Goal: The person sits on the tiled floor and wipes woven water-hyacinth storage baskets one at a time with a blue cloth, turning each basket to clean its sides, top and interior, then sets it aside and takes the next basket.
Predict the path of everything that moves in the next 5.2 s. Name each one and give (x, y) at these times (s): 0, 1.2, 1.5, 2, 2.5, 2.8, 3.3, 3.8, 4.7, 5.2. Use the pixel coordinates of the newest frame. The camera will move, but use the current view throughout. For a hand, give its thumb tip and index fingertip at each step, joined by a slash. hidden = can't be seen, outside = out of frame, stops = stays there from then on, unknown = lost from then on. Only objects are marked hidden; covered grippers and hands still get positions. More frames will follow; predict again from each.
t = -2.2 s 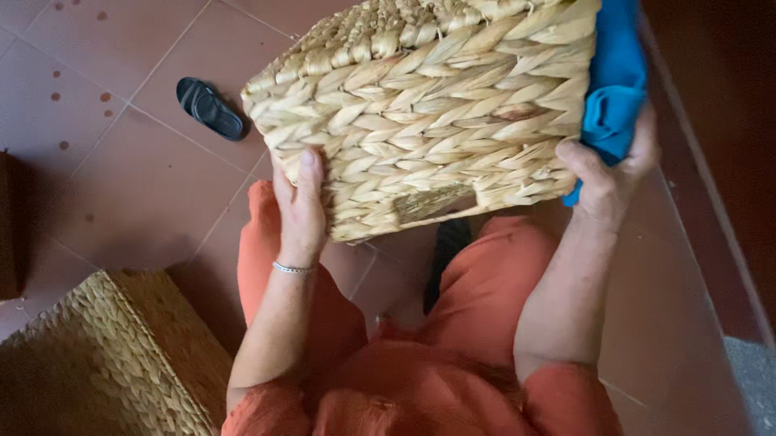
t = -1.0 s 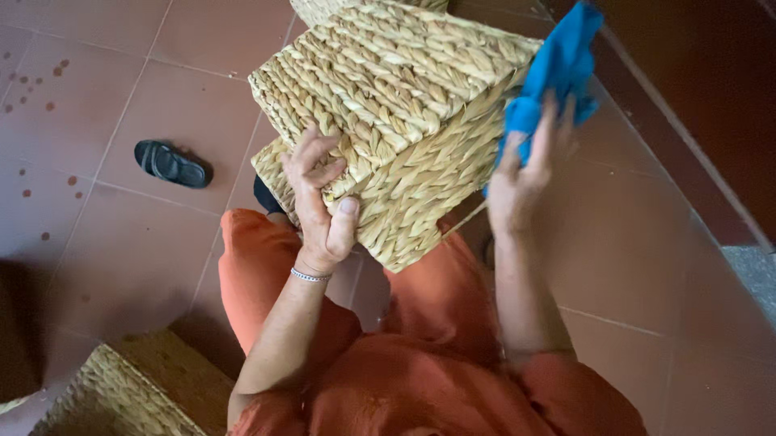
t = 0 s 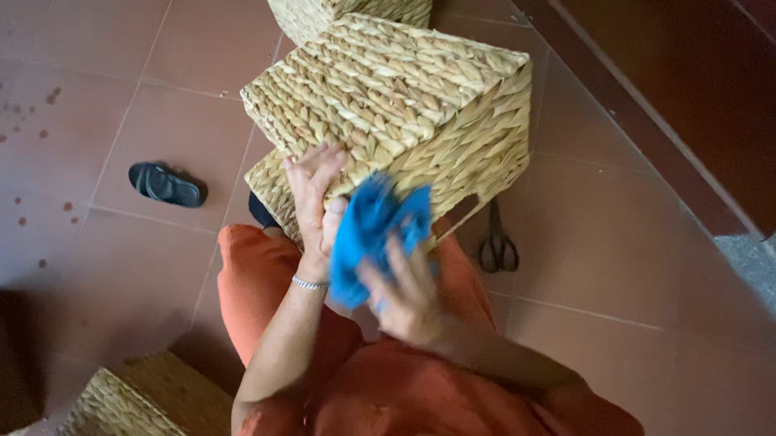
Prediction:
blue cloth: (373, 233) (532, 83) (432, 186) (553, 84) (407, 205) (537, 75) (431, 145) (446, 160) (394, 251) (564, 86)
left hand: (343, 198)/(347, 162) (358, 213)/(347, 173) (337, 204)/(349, 161) (371, 215)/(353, 171) (353, 212)/(346, 171) (367, 210)/(356, 167) (365, 205)/(357, 162) (369, 212)/(357, 166) (366, 205)/(356, 167) (346, 194)/(357, 151)
right hand: (372, 274)/(364, 251) (496, 125)/(531, 87) (405, 245)/(413, 207) (538, 106)/(573, 75) (386, 254)/(412, 206) (516, 95)/(561, 56) (424, 199)/(445, 148) (432, 218)/(436, 176) (392, 281)/(385, 248) (549, 108)/(589, 75)

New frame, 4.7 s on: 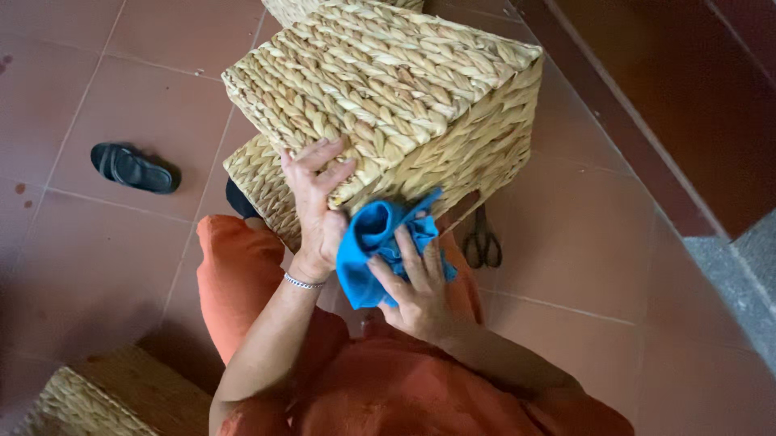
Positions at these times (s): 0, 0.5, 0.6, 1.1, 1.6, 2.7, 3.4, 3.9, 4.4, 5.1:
woven stepped basket: (378, 127) (377, 123) (382, 122) (395, 121) (396, 85) (351, 164) (378, 156) (365, 158) (357, 153) (369, 133)
blue cloth: (386, 248) (556, 89) (560, 101) (555, 166) (530, 124) (470, 62) (270, 239) (393, 104) (478, 50) (355, 87)
left hand: (362, 202)/(352, 162) (340, 190)/(353, 145) (301, 156)/(295, 113) (250, 74)/(265, 78) (232, 112)/(191, 111) (238, 251)/(205, 233) (204, 188)/(231, 172) (200, 178)/(231, 164) (207, 168)/(236, 155) (201, 146)/(224, 141)
right hand: (382, 278)/(378, 246) (541, 110)/(580, 81) (545, 124)/(584, 97) (550, 171)/(569, 149) (537, 104)/(512, 96) (446, 111)/(463, 68) (294, 258)/(268, 242) (372, 160)/(389, 114) (460, 100)/(480, 56) (380, 142)/(371, 98)

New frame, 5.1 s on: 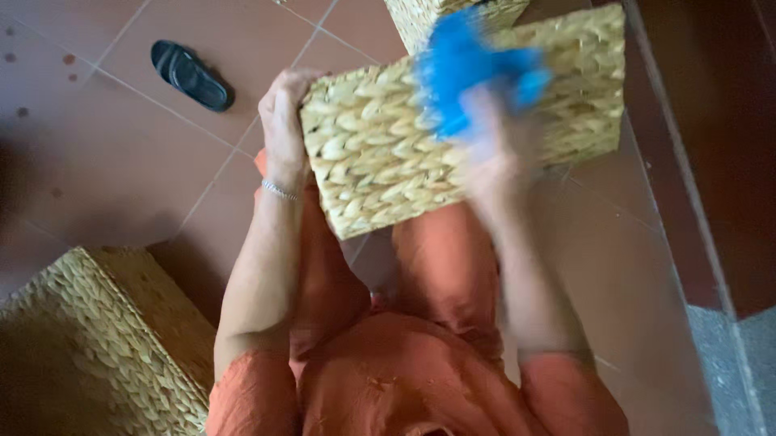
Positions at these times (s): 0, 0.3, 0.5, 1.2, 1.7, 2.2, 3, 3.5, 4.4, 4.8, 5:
woven stepped basket: (461, 121) (436, 110) (455, 102) (437, 101) (427, 110) (436, 103) (444, 111) (456, 143) (447, 175) (475, 166) (445, 173)
blue cloth: (470, 73) (588, 54) (381, 96) (466, 60) (569, 63) (338, 162) (341, 143) (620, 88) (590, 106) (373, 194) (603, 108)
left hand: (297, 82)/(318, 83) (287, 43)/(307, 51) (281, 41)/(300, 45) (277, 43)/(297, 45) (275, 42)/(293, 44) (270, 54)/(283, 52) (251, 64)/(290, 67) (303, 132)/(323, 129) (381, 254)/(343, 191) (378, 254)/(329, 175) (388, 258)/(346, 186)
right hand: (470, 133)/(486, 88) (560, 80)/(592, 40) (377, 147)/(375, 111) (458, 94)/(453, 78) (564, 77)/(576, 62) (340, 205)/(336, 174) (355, 191)/(349, 157) (598, 119)/(634, 89) (572, 138)/(586, 109) (380, 233)/(380, 208) (595, 135)/(605, 112)

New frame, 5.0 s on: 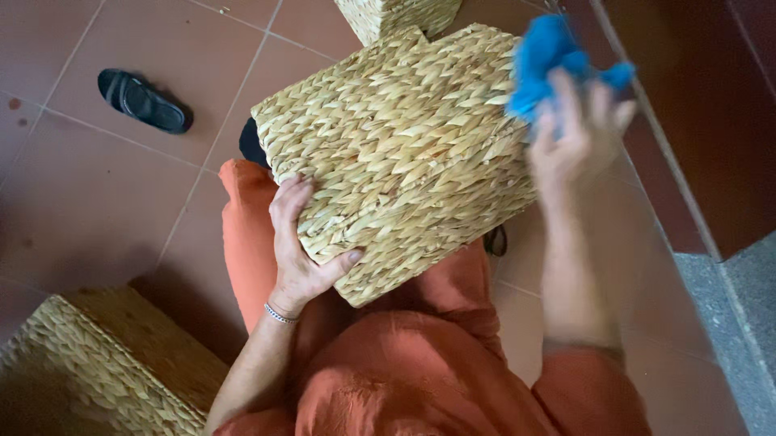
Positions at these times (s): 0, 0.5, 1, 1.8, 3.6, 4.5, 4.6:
woven stepped basket: (406, 160) (431, 151) (427, 157) (386, 105) (387, 124) stops
blue cloth: (555, 70) (344, 206) (601, 74) (550, 66) (453, 32) (481, 18) (430, 54)
left hand: (363, 255)/(308, 188) (285, 233)/(296, 194) (268, 181)/(278, 159) (278, 187)/(240, 126) (278, 187)/(281, 175) (271, 188)/(285, 178) (270, 190)/(287, 182)
right hand: (551, 99)/(558, 74) (355, 244)/(352, 222) (627, 48)/(620, 44) (550, 62)/(555, 42) (441, 63)/(443, 42) (453, 43)/(462, 17) (413, 75)/(427, 75)

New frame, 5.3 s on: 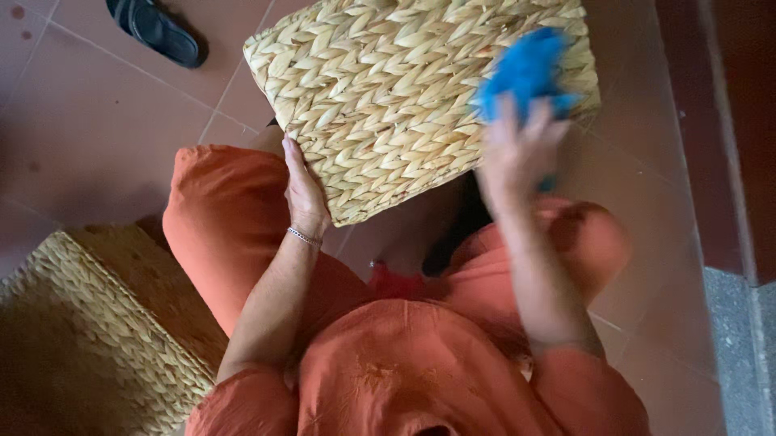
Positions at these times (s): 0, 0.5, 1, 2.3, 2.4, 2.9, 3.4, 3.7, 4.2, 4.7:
woven stepped basket: (418, 94) (410, 103) (423, 80) (437, 72) (441, 71) (431, 77) (437, 71) (446, 64) (435, 47) (436, 30)
blue cloth: (525, 79) (546, 69) (343, 167) outside outside outside outside outside (679, 21) (628, 41)
left hand: (285, 142)/(311, 132) (284, 143)/(309, 131) (276, 143)/(304, 122) (300, 133)/(308, 113) (297, 141)/(312, 121) (291, 128)/(316, 114) (276, 94)/(278, 77) (266, 122)/(254, 86) (273, 150)/(234, 107) (298, 132)/(251, 93)
right hand: (490, 119)/(498, 96) (517, 111)/(526, 90) (344, 198)/(336, 183) outside (396, 47)/(395, 23) outside outside outside outside (665, 0)/outside

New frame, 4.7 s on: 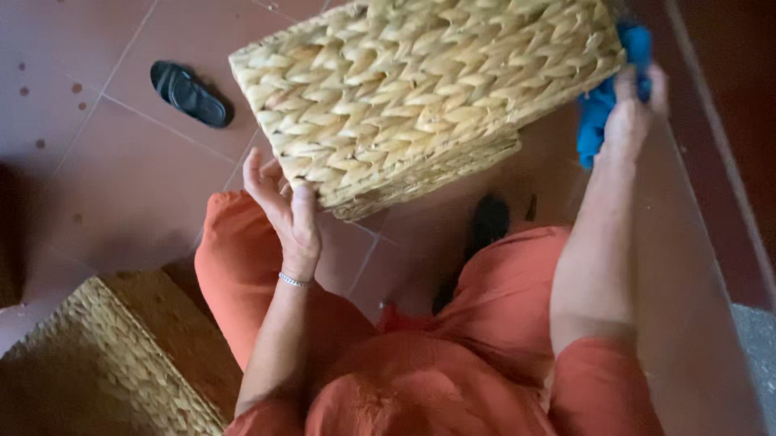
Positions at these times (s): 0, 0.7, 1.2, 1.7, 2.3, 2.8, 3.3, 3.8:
woven stepped basket: (427, 97) (446, 104) (446, 109) (437, 108) (426, 104) (428, 100) (425, 92) (424, 89)
blue cloth: (609, 94) (364, 109) (377, 85) (608, 0) (459, 61) (351, 134) (624, 25) (310, 185)
left hand: (306, 189)/(266, 157) (340, 227)/(286, 179) (360, 242)/(300, 187) (367, 234)/(291, 176) (346, 224)/(274, 177) (352, 221)/(270, 171) (355, 204)/(272, 155) (356, 208)/(271, 160)
right hand: (636, 60)/(647, 49) (388, 156)/(376, 131) (386, 148)/(364, 107) (574, 28)/outside (453, 104)/(460, 104) (355, 186)/(343, 161) (581, 56)/(596, 26) (329, 216)/(313, 204)

